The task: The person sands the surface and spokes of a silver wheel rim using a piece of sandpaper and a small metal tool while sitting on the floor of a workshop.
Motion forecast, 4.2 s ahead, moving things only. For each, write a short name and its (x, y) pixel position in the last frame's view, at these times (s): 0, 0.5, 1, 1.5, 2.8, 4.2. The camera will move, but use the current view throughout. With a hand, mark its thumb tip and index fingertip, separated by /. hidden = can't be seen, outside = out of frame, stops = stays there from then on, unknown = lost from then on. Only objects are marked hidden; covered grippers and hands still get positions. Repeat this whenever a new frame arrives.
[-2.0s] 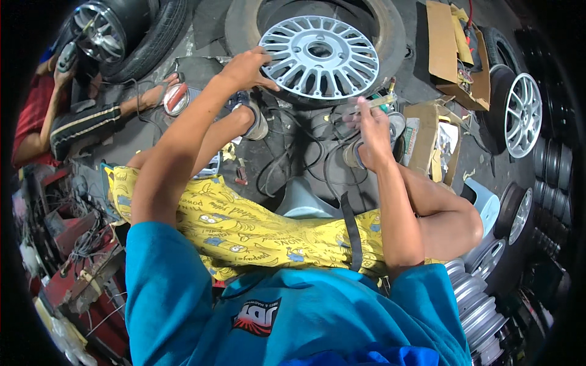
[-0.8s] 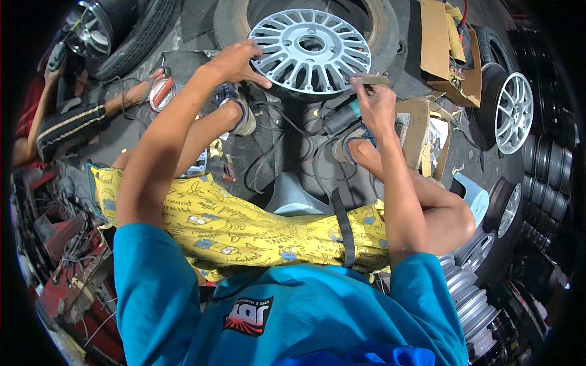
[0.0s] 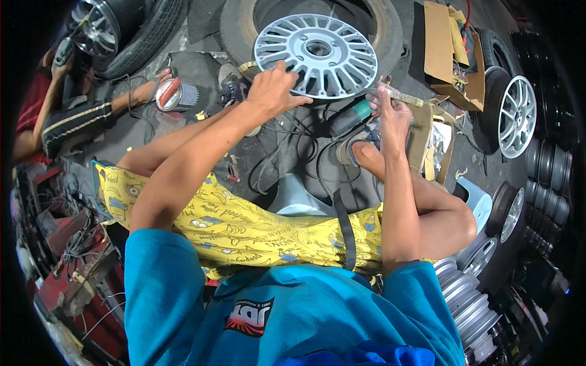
flat metal tool with sandpaper: (400, 96) (362, 89) (360, 85) (358, 83) (378, 87) (319, 80)
left hand: (307, 101)/(288, 80) (278, 86)/(268, 50) (279, 83)/(267, 54) (281, 83)/(269, 53) (281, 89)/(269, 53) (281, 90)/(269, 52)
right hand: (379, 87)/(374, 86) (341, 89)/(343, 87) (338, 85)/(341, 83) (337, 86)/(337, 84) (356, 87)/(355, 84) (309, 85)/(308, 81)

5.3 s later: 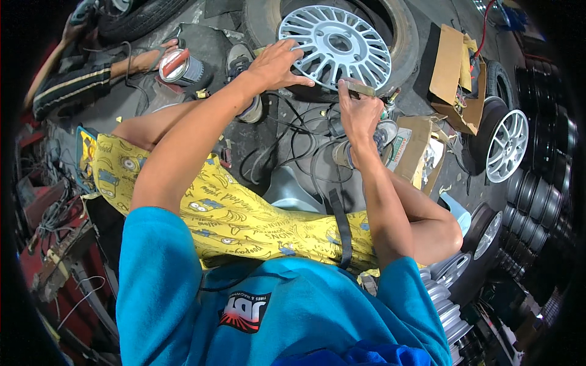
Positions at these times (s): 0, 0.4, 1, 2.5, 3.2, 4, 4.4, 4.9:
flat metal tool with sandpaper: (358, 88) (359, 82) (362, 75) (375, 72) (366, 87) (352, 76) (369, 87) (358, 81)
left hand: (310, 85)/(300, 53) (311, 83)/(301, 53) (305, 78)/(298, 56) (308, 81)/(300, 60) (316, 89)/(318, 56) (304, 79)/(306, 46) (303, 80)/(299, 48) (305, 80)/(296, 48)
right hand: (343, 82)/(347, 81) (343, 83)/(342, 79) (340, 70)/(337, 71) (348, 66)/(344, 69) (350, 83)/(354, 84) (344, 80)/(348, 81) (352, 86)/(351, 83) (337, 75)/(338, 76)

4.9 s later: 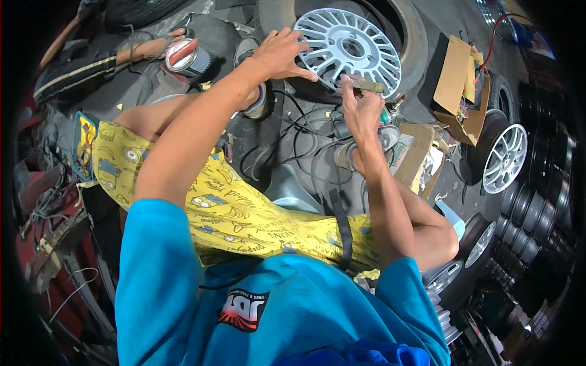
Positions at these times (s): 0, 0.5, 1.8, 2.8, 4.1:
flat metal tool with sandpaper: (363, 84) (359, 79) (353, 79) (384, 92) (397, 88)
left hand: (310, 79)/(303, 47) (310, 80)/(304, 46) (308, 79)/(302, 48) (331, 86)/(319, 60) (332, 86)/(326, 69)
right hand: (344, 77)/(344, 78) (341, 76)/(336, 77) (337, 76)/(340, 76) (363, 82)/(364, 82) (375, 79)/(369, 81)

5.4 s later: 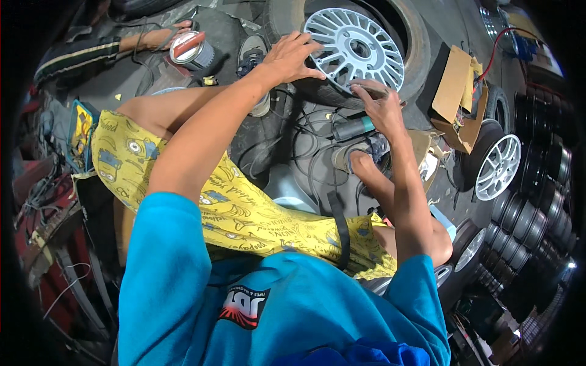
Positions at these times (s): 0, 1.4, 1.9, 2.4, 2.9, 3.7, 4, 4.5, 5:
flat metal tool with sandpaper: (370, 86) (372, 93) (360, 91) (386, 95) (376, 88) (386, 97) (372, 93) (363, 83) (368, 82)
left hand: (321, 76)/(321, 45) (334, 87)/(332, 58) (333, 86)/(331, 58) (335, 87)/(332, 58) (333, 87)/(330, 59) (341, 92)/(342, 67) (320, 78)/(318, 46) (320, 77)/(320, 47) (320, 77)/(323, 48)
right hand: (358, 88)/(356, 84) (358, 88)/(359, 88) (353, 84)/(355, 84) (368, 84)/(366, 88) (361, 85)/(363, 86) (369, 88)/(366, 88) (358, 86)/(358, 86) (354, 84)/(355, 83) (350, 74)/(351, 75)

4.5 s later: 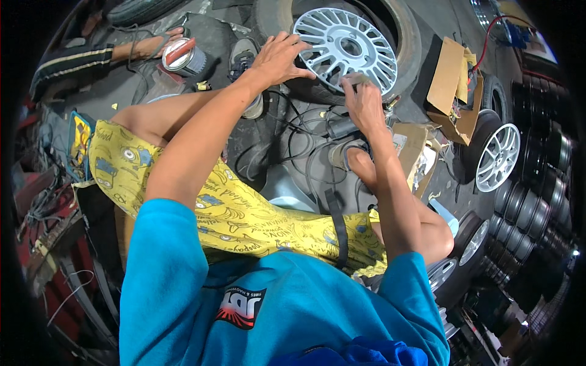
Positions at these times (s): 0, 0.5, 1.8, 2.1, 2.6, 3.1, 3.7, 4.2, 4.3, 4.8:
flat metal tool with sandpaper: (355, 80) (360, 78) (354, 71) (351, 72) (360, 71) (333, 72) (392, 91) (373, 88) (367, 85) (369, 82)
left hand: (312, 76)/(310, 46) (313, 76)/(314, 47) (313, 78)/(312, 48) (313, 77)/(312, 47) (314, 78)/(313, 48) (314, 77)/(313, 47) (341, 89)/(329, 61) (317, 74)/(311, 52) stops
right hand: (346, 81)/(347, 80) (342, 72)/(343, 72) (337, 70)/(336, 70) (334, 71)/(336, 69) (339, 71)/(336, 70) (329, 74)/(330, 75) (372, 80)/(366, 79) (356, 80)/(358, 80) (353, 79)/(353, 80) (355, 81)/(353, 78)

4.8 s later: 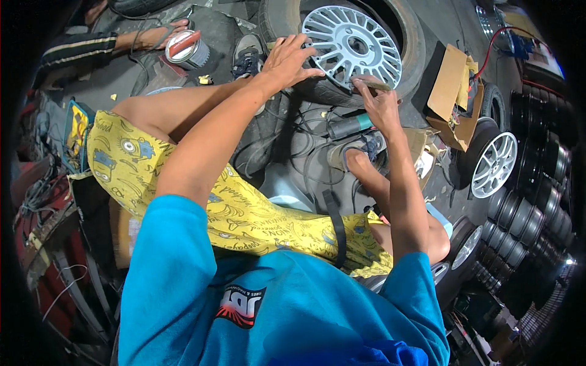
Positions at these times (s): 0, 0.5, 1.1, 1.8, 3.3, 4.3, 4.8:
flat metal tool with sandpaper: (372, 84) (368, 71) (345, 74) (378, 86) (356, 80) (361, 78) (378, 73)
left hand: (320, 73)/(314, 52) (321, 74)/(314, 53) (321, 74)/(316, 53) (323, 77)/(317, 55) (327, 84)/(319, 58) stops
right hand: (358, 82)/(355, 79) (355, 75)/(355, 76) (335, 72)/(334, 68) (362, 73)/(353, 75) (343, 77)/(343, 74) (345, 77)/(342, 76) (358, 69)/(352, 73)

